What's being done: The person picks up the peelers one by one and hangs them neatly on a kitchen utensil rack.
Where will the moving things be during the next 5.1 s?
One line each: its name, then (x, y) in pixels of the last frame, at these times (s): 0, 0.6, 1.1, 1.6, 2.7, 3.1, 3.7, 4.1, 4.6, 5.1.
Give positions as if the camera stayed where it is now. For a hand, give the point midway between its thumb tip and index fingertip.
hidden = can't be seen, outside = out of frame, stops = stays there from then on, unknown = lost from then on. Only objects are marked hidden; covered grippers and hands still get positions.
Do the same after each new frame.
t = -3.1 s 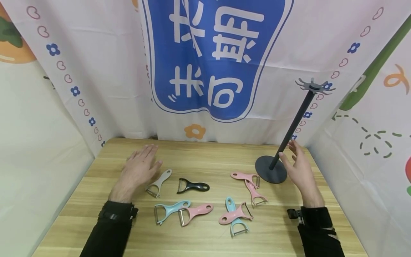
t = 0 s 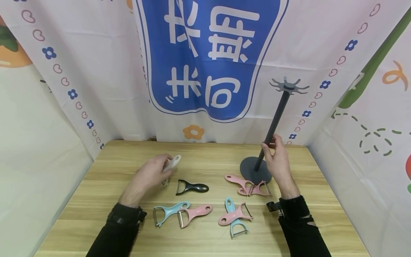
light gray peeler: (170, 166) (182, 161) (188, 153) (199, 146) (223, 132) (229, 125) (236, 113) (240, 105) (247, 99) (254, 94)
left hand: (167, 165) (178, 160) (183, 153) (194, 146) (218, 132) (224, 126) (230, 114) (233, 108) (240, 100) (248, 96)

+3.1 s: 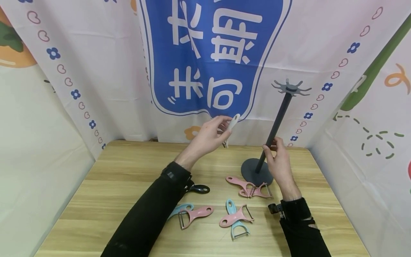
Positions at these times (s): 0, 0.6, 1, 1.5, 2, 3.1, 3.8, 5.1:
light gray peeler: (231, 126) (237, 114) (242, 107) (249, 100) (256, 95) (270, 93) (270, 97) (270, 100)
left hand: (226, 127) (232, 116) (235, 109) (242, 102) (250, 97) (263, 92) (265, 96) (247, 108)

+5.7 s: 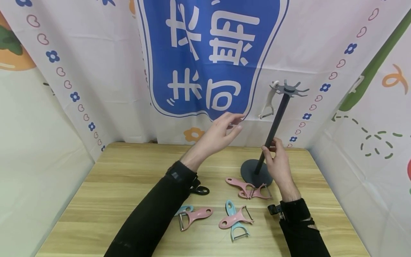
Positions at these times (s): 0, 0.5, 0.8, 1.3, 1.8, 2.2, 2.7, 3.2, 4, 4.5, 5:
left hand: (237, 122) (227, 133) (221, 139) (211, 150) (202, 163) (197, 172) (193, 181) (189, 189) (187, 192) (185, 191) (186, 188)

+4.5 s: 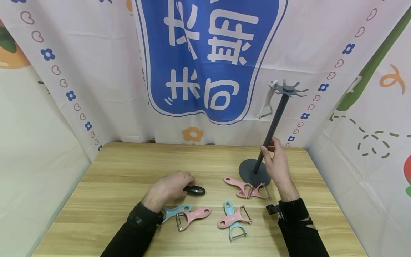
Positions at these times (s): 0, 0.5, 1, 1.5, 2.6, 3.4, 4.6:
black utensil rack: (271, 135) (271, 134) (270, 135) (262, 134) (258, 136) stops
black peeler: (191, 190) (192, 186) (197, 178) (199, 175) (204, 160) (213, 139) (225, 115)
left hand: (183, 191) (185, 188) (191, 180) (193, 176) (199, 160) (206, 141) (220, 116)
right hand: (259, 142) (258, 142) (257, 142) (250, 144) (246, 145) stops

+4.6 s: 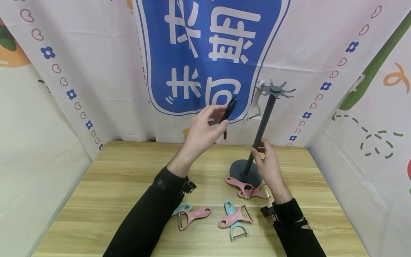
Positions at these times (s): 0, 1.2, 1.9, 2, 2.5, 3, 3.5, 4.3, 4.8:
black peeler: (227, 114) (242, 98) (247, 97) (248, 98) (249, 100) (251, 102) stops
left hand: (221, 116) (235, 100) (240, 99) (240, 100) (242, 102) (244, 104) (245, 105) (239, 112) (230, 123)

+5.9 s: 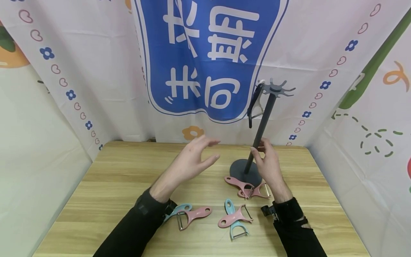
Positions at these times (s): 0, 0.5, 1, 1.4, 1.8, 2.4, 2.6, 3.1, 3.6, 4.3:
pink peeler: (195, 214) (195, 214) (195, 214) (195, 214) (195, 214) (200, 214) (201, 212) (203, 207) (205, 201) (211, 187)
left hand: (213, 150) (210, 164) (206, 179) (204, 194) (204, 204) (195, 211) (195, 210) (196, 204) (200, 200) (210, 184)

